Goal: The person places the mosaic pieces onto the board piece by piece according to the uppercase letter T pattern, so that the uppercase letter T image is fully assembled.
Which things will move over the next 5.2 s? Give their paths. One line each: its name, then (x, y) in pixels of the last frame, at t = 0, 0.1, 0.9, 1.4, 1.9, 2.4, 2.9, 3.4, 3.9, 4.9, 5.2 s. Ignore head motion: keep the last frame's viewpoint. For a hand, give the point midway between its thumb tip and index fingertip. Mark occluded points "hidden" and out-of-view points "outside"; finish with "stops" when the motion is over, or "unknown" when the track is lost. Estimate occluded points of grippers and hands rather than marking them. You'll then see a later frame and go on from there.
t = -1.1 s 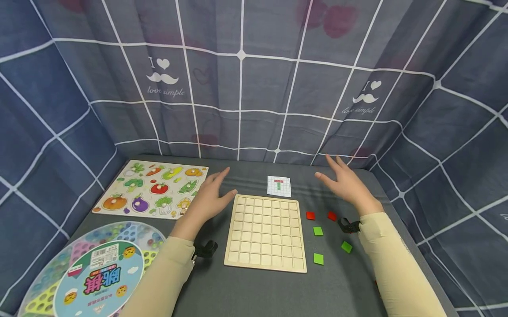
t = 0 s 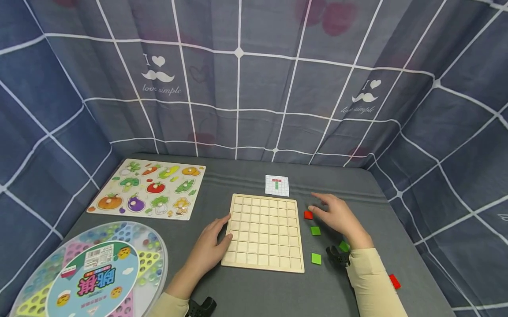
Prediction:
small red square tile: (308, 215) (308, 215) (308, 214) (308, 214) (295, 204) (273, 201) (260, 205) (257, 207) stops
right hand: (310, 201) (308, 204) (307, 215) (307, 215) (294, 208) (271, 204) (257, 207) (255, 210) (252, 211) (265, 203) (280, 201)

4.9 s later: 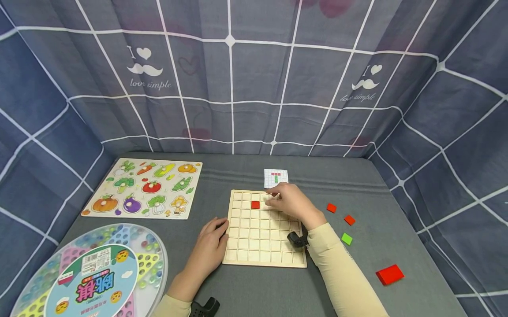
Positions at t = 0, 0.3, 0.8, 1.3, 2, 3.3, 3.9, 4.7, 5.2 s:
small red square tile: (331, 208) (331, 208) hidden hidden (331, 207) (298, 196) (275, 199) (265, 205) (264, 205)
right hand: (264, 199) (279, 197) (313, 197) (327, 201) (330, 208) (294, 198) (272, 204) (261, 207) (260, 207)

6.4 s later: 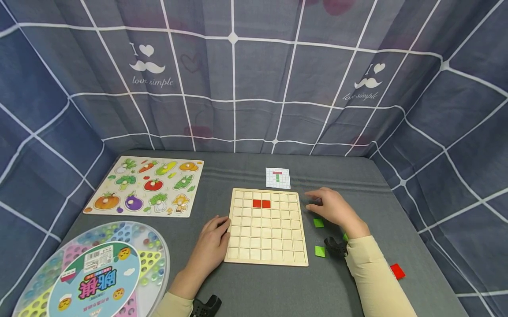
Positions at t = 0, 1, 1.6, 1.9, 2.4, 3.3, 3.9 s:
small red square tile: hidden (350, 218) (349, 217) (343, 212) (323, 203) (290, 200) (277, 203)
right hand: (306, 202) (348, 217) (351, 219) (344, 214) (323, 204) (288, 201) (276, 204)

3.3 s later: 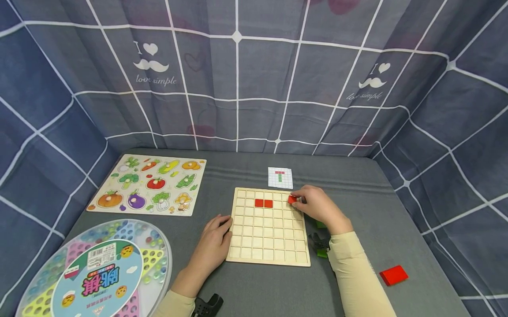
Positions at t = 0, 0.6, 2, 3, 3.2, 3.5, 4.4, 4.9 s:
small red square tile: (292, 200) (279, 203) stops
small green square tile: (322, 254) (322, 254) (322, 254) (322, 254) (322, 254) (321, 250) (303, 227) (282, 212)
right hand: (291, 201) (278, 204) (317, 226) (323, 254) (323, 254) (322, 253) (304, 229) (281, 214)

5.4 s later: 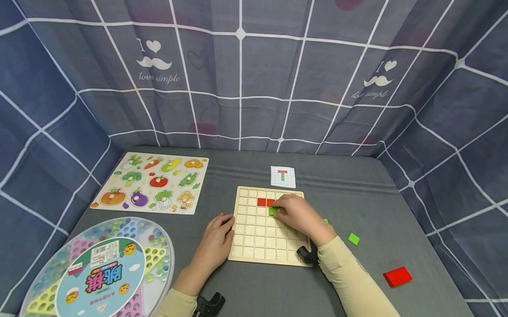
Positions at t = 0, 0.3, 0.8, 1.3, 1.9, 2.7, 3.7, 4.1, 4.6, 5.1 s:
small green square tile: (325, 221) (325, 221) hidden hidden (324, 222) (321, 219) (280, 219) (271, 220) stops
right hand: (271, 213) (270, 213) (281, 212) (311, 216) (325, 221) (321, 221) (279, 221) (270, 223) (271, 223) (279, 222)

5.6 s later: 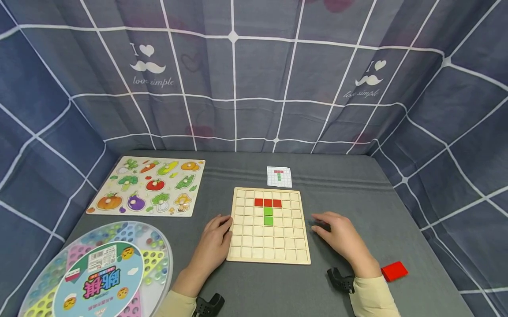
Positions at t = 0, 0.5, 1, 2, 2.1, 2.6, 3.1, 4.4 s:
small green square tile: (350, 235) (350, 235) (349, 234) (349, 234) (348, 234) (334, 225) (311, 216) (268, 230)
right hand: (312, 224) (341, 229) (352, 235) (351, 238) (351, 237) (335, 227) (310, 218) (266, 233)

